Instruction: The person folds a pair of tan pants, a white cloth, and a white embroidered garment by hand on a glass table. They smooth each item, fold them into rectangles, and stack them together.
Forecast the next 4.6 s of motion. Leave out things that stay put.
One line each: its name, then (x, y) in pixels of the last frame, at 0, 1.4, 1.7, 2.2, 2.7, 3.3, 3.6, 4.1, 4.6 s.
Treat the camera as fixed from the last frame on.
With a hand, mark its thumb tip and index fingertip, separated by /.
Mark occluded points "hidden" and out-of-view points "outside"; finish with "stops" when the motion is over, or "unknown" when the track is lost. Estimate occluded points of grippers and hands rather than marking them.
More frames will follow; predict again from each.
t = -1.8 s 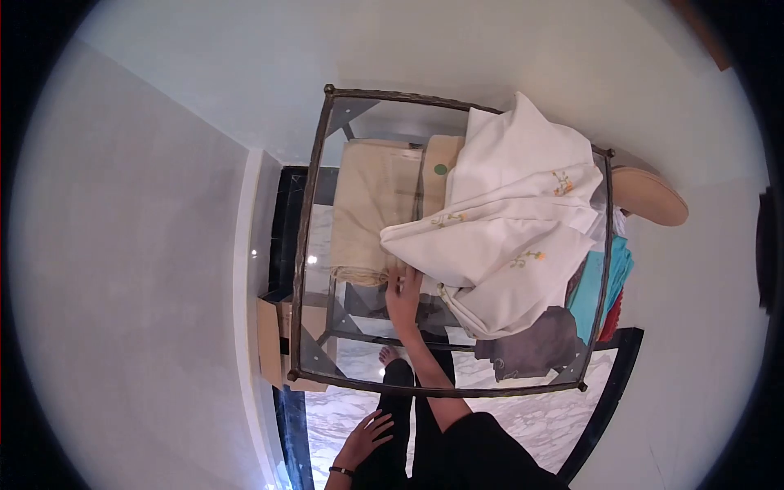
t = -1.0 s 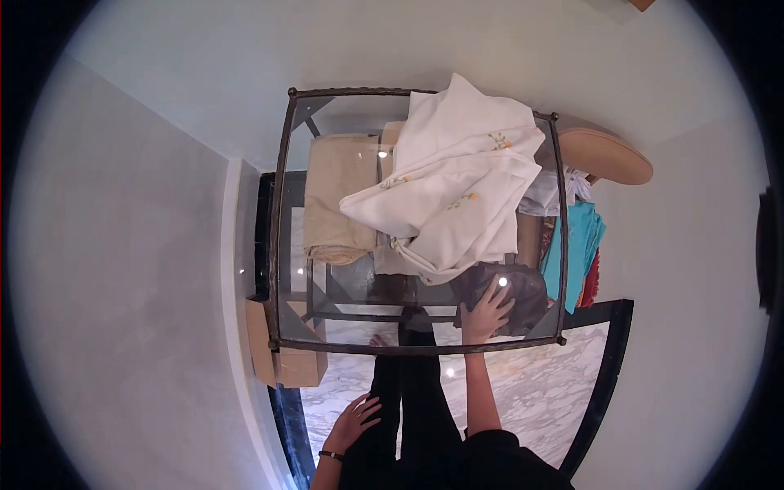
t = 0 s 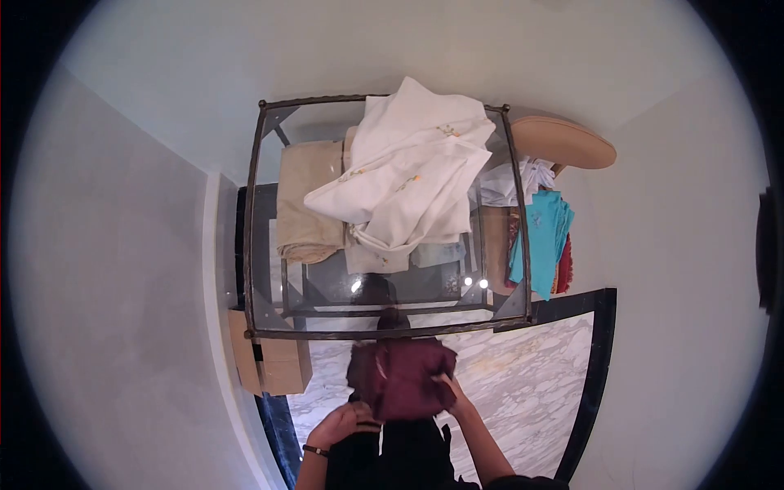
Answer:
white embroidered cloth: (404, 171) (404, 171) (404, 171) (401, 190) (473, 252) (274, 460) outside (160, 458) (168, 414)
folded maroon cloth: (402, 377) (544, 232) (562, 234) stops
folded plain white cloth: (380, 113) (380, 113) (380, 113) (380, 113) (380, 113) (380, 113) (411, 166) (418, 159) (502, 162)
left hand: (351, 405)/(369, 411) (435, 335)/(431, 370) (422, 316)/(420, 349) (332, 227)/(370, 217) (488, 418)/(524, 344) unknown
right hand: (434, 375)/(430, 365) (559, 252)/(573, 261) (499, 184)/(507, 148) (401, 348)/(373, 345) (493, 295)/(469, 286) (418, 263)/(416, 267) (440, 162)/(474, 170) (429, 151)/(428, 154) (514, 169)/(528, 159)

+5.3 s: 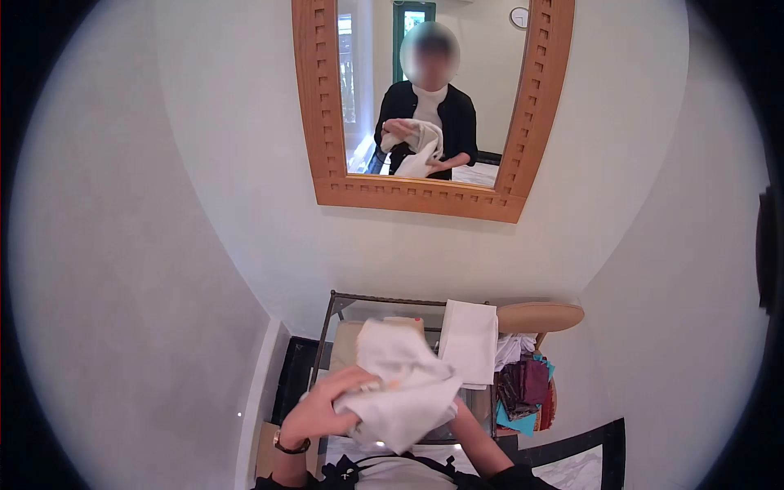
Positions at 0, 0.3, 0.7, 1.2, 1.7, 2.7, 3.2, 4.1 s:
white embroidered cloth: (402, 382) (404, 339) (416, 351) (403, 352) (376, 383) (370, 393) (403, 399) (410, 398)
left hand: (361, 413)/(375, 381) (345, 380)/(335, 341) (338, 359)/(334, 349) (319, 328)/(322, 317) (358, 374)/(373, 373) (388, 393)/(382, 363) (357, 391)/(358, 382) (326, 391)/(324, 385)
right hand: (423, 357)/(400, 360) (480, 320)/(457, 309) (494, 319)/(485, 310) (491, 320)/(493, 311) (382, 411)/(375, 386) (423, 387)/(420, 378) (488, 370)/(488, 364) (508, 363)/(509, 356)

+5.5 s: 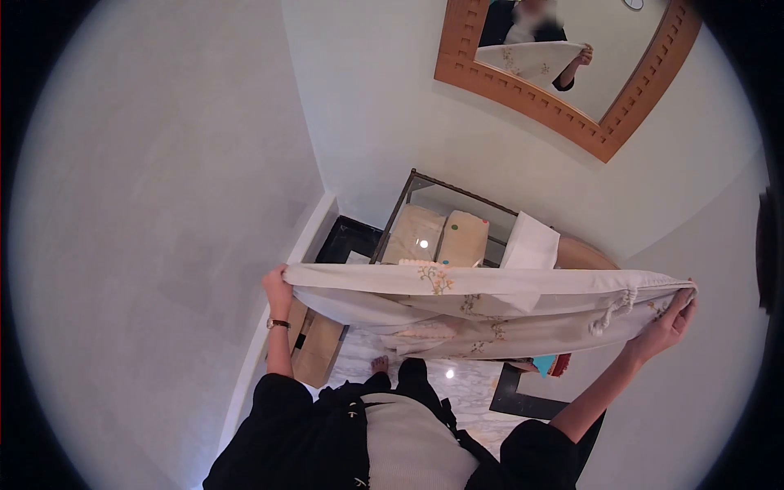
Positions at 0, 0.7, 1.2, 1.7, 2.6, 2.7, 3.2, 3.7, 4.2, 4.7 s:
white embroidered cloth: (472, 306) (384, 297) (328, 358) (345, 385) (406, 363) (413, 370) (392, 350) (481, 346) (445, 396) (426, 385)
left hand: (286, 275)/(289, 267) (108, 243)/(104, 229) unknown
right hand: (687, 293)/(686, 280) (705, 279)/(705, 266) (635, 230)/(628, 222) (634, 202)/(627, 188) (641, 196)/(633, 188) (651, 201)/(643, 190) (593, 155)/(589, 155) (529, 175)/(519, 166) (476, 300)/(465, 280) (460, 323)/(449, 298)

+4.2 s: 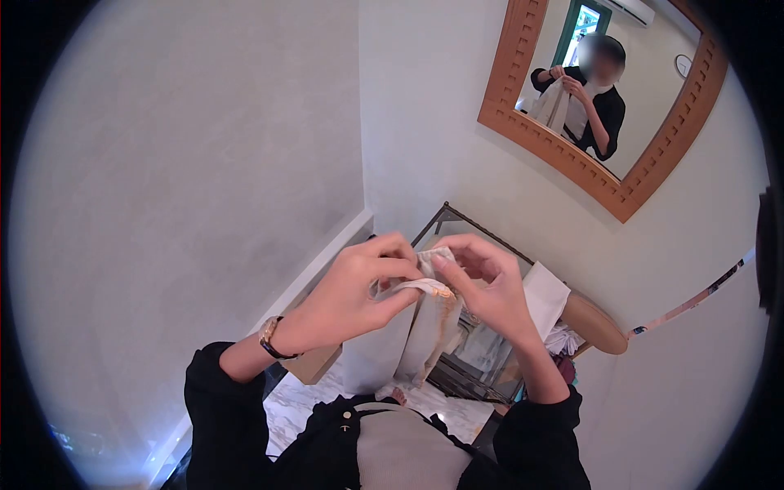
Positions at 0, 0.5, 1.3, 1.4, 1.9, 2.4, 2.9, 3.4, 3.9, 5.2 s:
white embroidered cloth: (398, 337) (387, 328) (428, 303) (420, 289) (347, 184) (286, 161) (249, 213) (263, 231) (277, 212) (320, 226)
left hand: (416, 290)/(424, 282) (421, 275)/(416, 281) (296, 357)/(295, 336) (271, 326)/(270, 306) (101, 185)/(96, 171) (44, 152)/(46, 133) unknown
right hand: (442, 262)/(438, 248) (427, 281)/(423, 262) (572, 204)/(570, 199) (579, 202)/(576, 198) (584, 97)/(577, 92) (483, 5)/(484, 12) (437, 8)/(435, 15) (434, 27)/(433, 34) (453, 31)/(452, 38) (363, 47)/(371, 57)

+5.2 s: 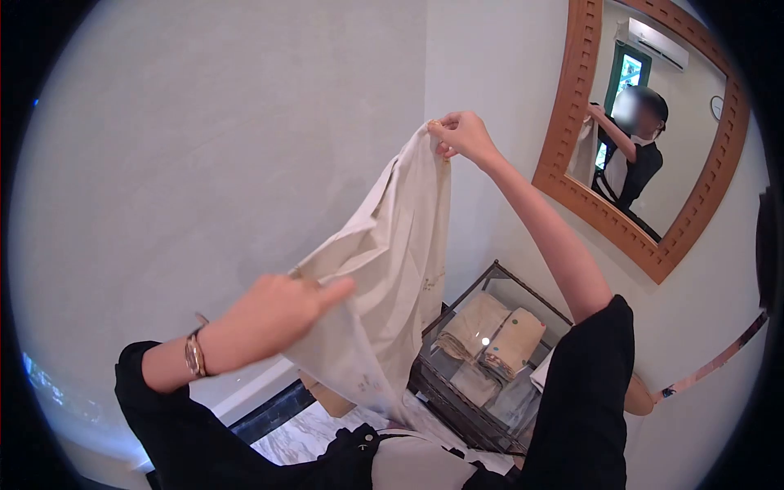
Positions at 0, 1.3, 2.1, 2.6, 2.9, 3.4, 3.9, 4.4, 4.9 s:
white embroidered cloth: (386, 282) (348, 295) (340, 233) (342, 210) (346, 213) (338, 230) (447, 288) (534, 362) (536, 432)
left hand: (316, 308)/(341, 287) (317, 358)/(343, 332) (231, 214)/(225, 199) (240, 150)/(230, 135) (252, 157)/(245, 140) (247, 160)/(242, 133) (441, 267)/(472, 218) outside/(657, 448) outside/(674, 451)
right hand: (430, 124)/(436, 132) (367, 205)/(363, 196) (419, 126)/(415, 121) (409, 91)/(408, 90) (401, 100)/(400, 98) (413, 100)/(411, 99) (601, 126)/(588, 113) (759, 272)/(751, 256) unknown

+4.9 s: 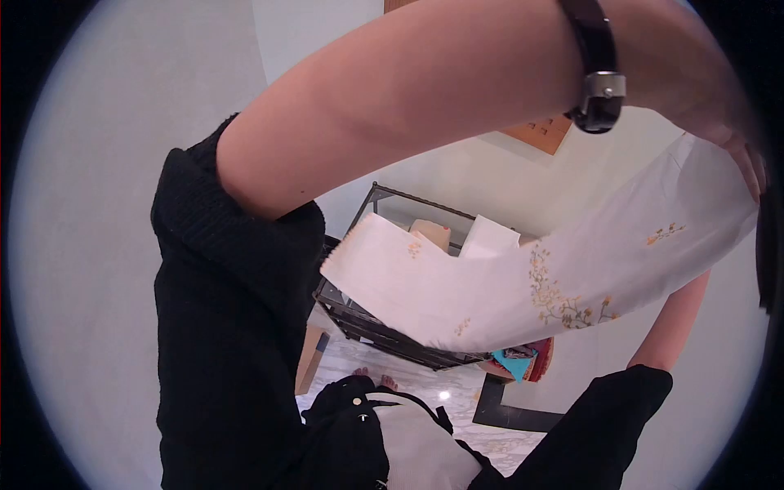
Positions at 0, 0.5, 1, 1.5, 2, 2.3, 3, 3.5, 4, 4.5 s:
white embroidered cloth: (527, 282) (518, 257) (423, 160) (403, 155) (405, 159) (401, 155) (424, 151) (404, 147) (406, 142) (404, 155)
left hand: (716, 175)/(698, 140) (614, 48)/(587, 13) (314, 9)/outside (307, 41)/(310, 48) (308, 44)/(308, 41) (322, 88)/(317, 93) (345, 133)/(337, 120) (295, 72)/(294, 58) (314, 82)/(306, 76) (289, 22)/(290, 24)
right hand: (703, 145)/(692, 136) (661, 80)/(647, 72) outside (480, 23)/(468, 27) (504, 34)/(487, 30) (482, 34)/(467, 35) (487, 36)/(473, 33) (492, 35)/(476, 32) (483, 41)/(469, 39) (496, 21)/(480, 11)

